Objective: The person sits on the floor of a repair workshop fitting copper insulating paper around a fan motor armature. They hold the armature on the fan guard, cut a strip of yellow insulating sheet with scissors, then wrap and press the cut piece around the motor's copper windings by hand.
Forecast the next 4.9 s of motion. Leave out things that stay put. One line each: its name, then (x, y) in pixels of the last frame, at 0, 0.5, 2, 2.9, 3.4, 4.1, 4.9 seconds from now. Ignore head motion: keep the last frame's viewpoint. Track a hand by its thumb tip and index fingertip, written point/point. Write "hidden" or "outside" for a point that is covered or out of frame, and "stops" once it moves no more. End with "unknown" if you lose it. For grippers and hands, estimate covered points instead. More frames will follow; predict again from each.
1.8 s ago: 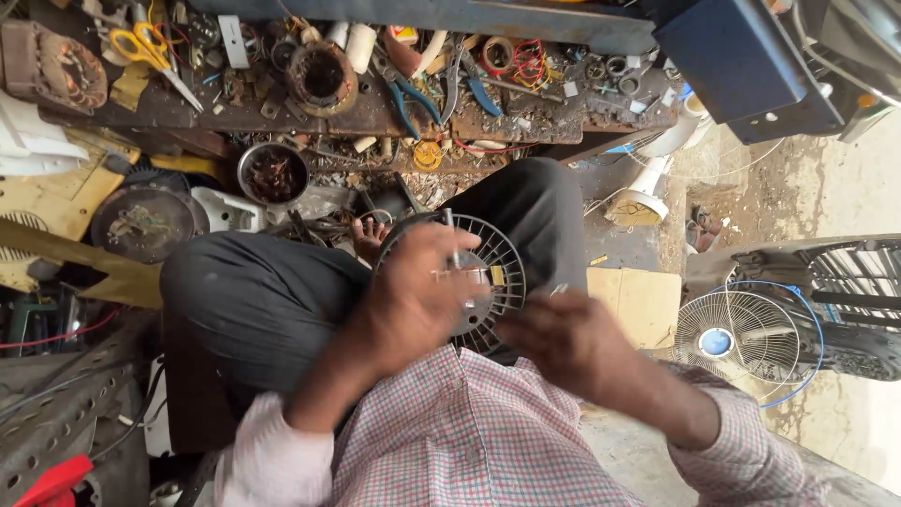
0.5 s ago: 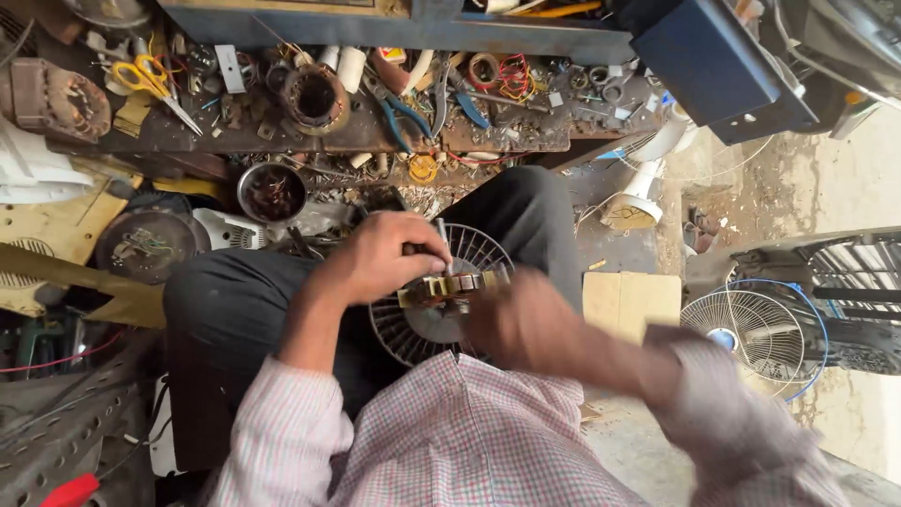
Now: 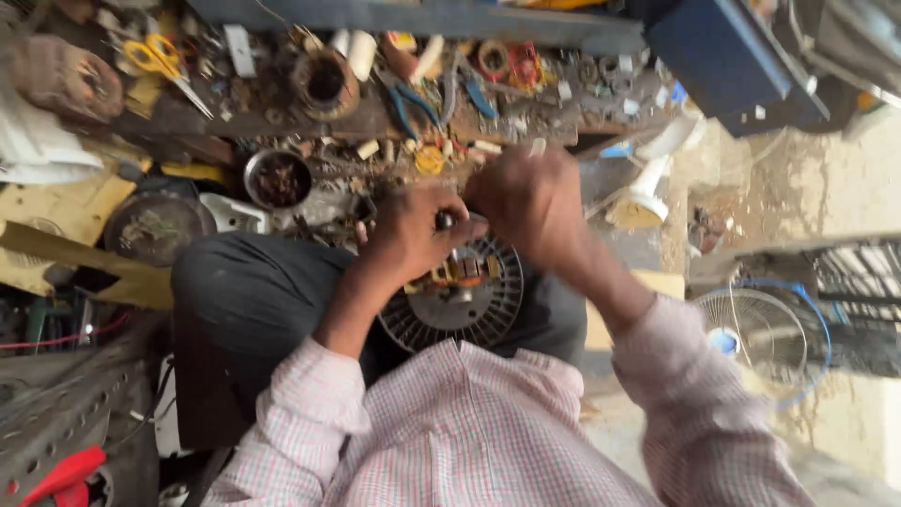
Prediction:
left hand: (473, 227)/(460, 217) (458, 267)/(459, 261) (466, 246)/(464, 238) (465, 310)/(464, 296) (474, 230)/(453, 219) (465, 231)/(459, 218) (454, 271)/(461, 261)
right hand: (477, 214)/(481, 212) (486, 217)/(484, 211) (476, 309)/(488, 308) (519, 281)/(510, 272) (474, 226)/(483, 225) (471, 264)/(477, 253) (508, 342)/(490, 322)

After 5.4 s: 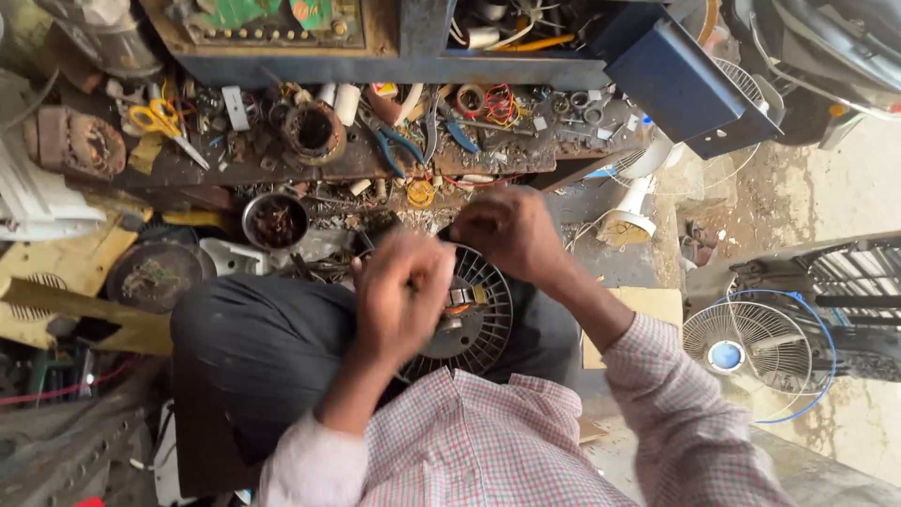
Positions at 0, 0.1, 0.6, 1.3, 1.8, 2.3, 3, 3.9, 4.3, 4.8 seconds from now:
fan motor armature with copper windings: (456, 300) (446, 299) (451, 300) (454, 299) (440, 305) (453, 302) (439, 303) (451, 300) (437, 303) (452, 301)
left hand: (456, 270)/(446, 263) (453, 258)/(443, 249) (453, 337)/(452, 324) (458, 322)/(453, 289) (442, 272)/(441, 266) (437, 297)/(444, 277) (445, 267)/(446, 260) (449, 333)/(450, 320) (450, 276)/(448, 266) (450, 250)/(444, 245)
right hand: (466, 230)/(469, 226) (465, 247)/(463, 242) (490, 294)/(484, 286) (499, 301)/(506, 304) (461, 343)/(463, 336) (510, 257)/(497, 254) (458, 334)/(472, 336) (501, 284)/(501, 279) (462, 337)/(468, 335) (462, 225)/(465, 222)

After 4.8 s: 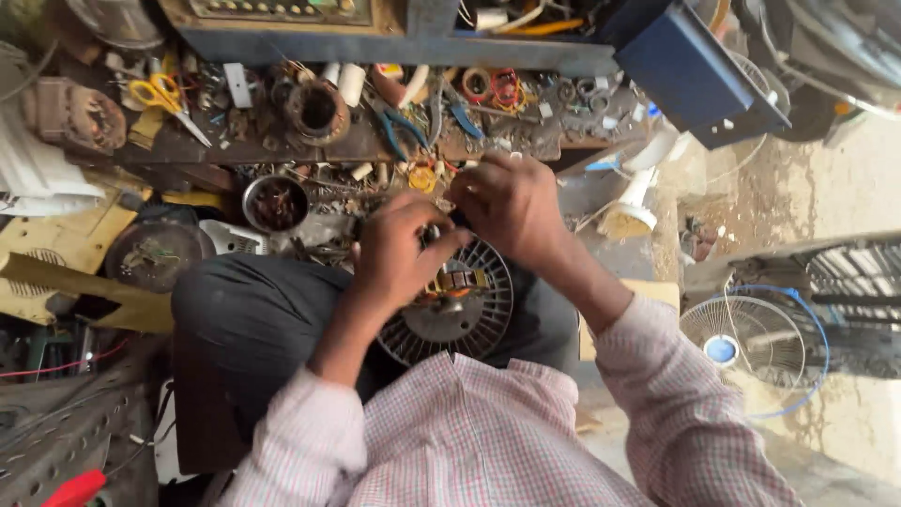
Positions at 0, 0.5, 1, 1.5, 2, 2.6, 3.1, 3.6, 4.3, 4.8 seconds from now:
left hand: (453, 234)/(447, 229) (453, 304)/(451, 287) (438, 271)/(439, 263) (459, 259)/(448, 258) (457, 313)/(456, 306) (461, 310)/(461, 300) (455, 251)/(452, 244) (465, 232)/(453, 222) (448, 310)/(444, 292) (435, 288)/(431, 264)
right hand: (466, 209)/(469, 206) (480, 241)/(477, 234) (487, 347)/(474, 333) (462, 218)/(465, 214) (496, 261)/(491, 254) (511, 290)/(506, 285) (467, 325)/(472, 319) (471, 226)/(471, 219) (466, 249)/(474, 236) (509, 223)/(466, 243)

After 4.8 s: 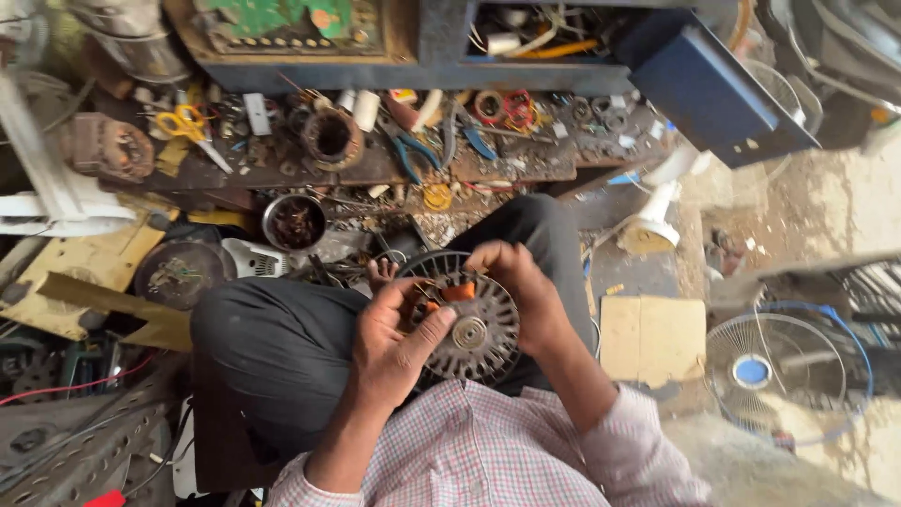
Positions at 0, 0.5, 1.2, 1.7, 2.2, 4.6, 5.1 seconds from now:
fan motor armature with copper windings: (462, 321) (459, 320) (462, 329) (462, 328) (453, 335) (471, 288) (466, 294)
left hand: (445, 314)/(442, 289) (459, 306)/(455, 283) (456, 302)/(452, 298) (416, 313)/(411, 290) (436, 350)/(418, 300) unknown
right hand: (521, 247)/(478, 267) (498, 274)/(460, 280) (486, 298)/(454, 296) (514, 295)/(476, 300) (502, 330)/(471, 312) (459, 318)/(446, 287) (454, 314)/(443, 283)

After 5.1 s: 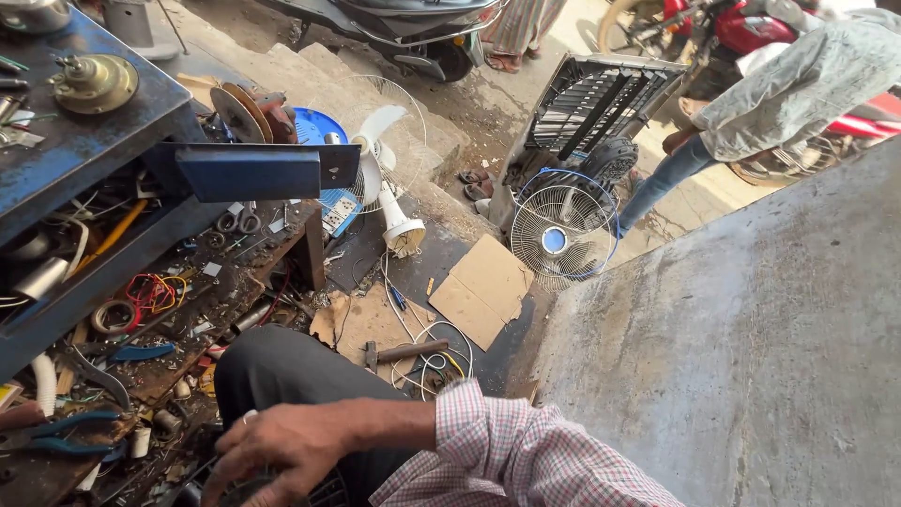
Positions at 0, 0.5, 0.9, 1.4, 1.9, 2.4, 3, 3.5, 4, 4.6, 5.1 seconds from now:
fan motor armature with copper windings: (230, 496) (238, 500) (243, 503) (243, 503) (246, 503) (263, 478) outside (225, 502) stops
right hand: outside outside (152, 328)/(136, 307) (273, 156)/(257, 138) (240, 464)/(212, 486) (221, 489)/(213, 488) (259, 396)/(219, 376) unknown

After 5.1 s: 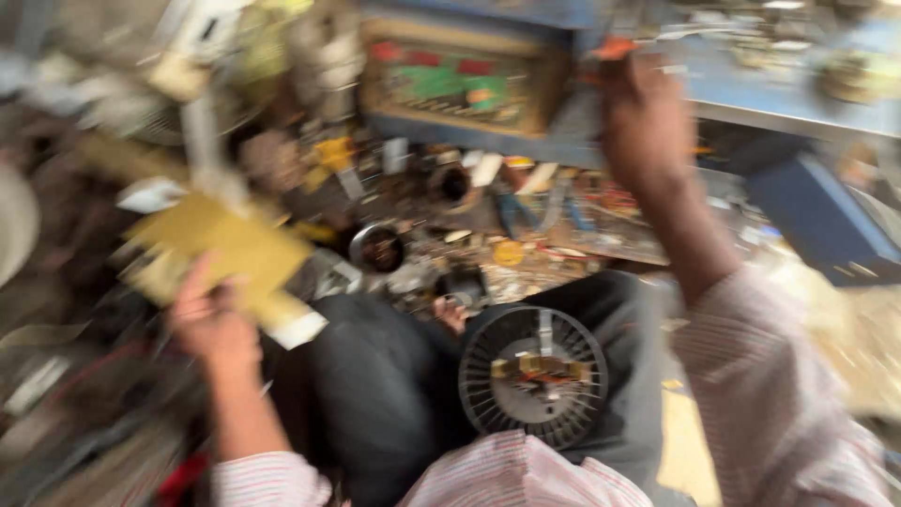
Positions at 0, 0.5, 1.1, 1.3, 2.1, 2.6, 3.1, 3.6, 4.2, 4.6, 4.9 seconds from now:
yellow insulating paper sheet: (225, 253) (385, 291) (509, 319) (467, 308) (442, 309) (400, 300) (412, 306) (411, 305) (426, 309) (429, 315) (436, 314)
orange-handled scissors: (615, 49) (572, 318) (452, 358) (485, 375) (534, 342) (516, 463) (481, 460) (488, 462) (484, 439) stops
left hand: (237, 267)/(219, 235) (378, 355)/(355, 307) (487, 332)/(486, 294) (504, 344)/(504, 310) (446, 382)/(449, 351) (418, 367)/(413, 328) (429, 378)/(427, 336) (426, 374)/(422, 334) (439, 383)/(438, 344) (440, 388)/(441, 349) (442, 387)/(446, 348)
right hand: (611, 104)/(603, 78) (644, 339)/(628, 334) (450, 389)/(463, 381) (460, 375)/(476, 367) (525, 358)/(537, 349) (554, 481)/(534, 445) (514, 502)/(468, 442) (519, 499)/(469, 447) (493, 480)/(460, 416) (486, 480)/(459, 420) (487, 471)/(463, 412)

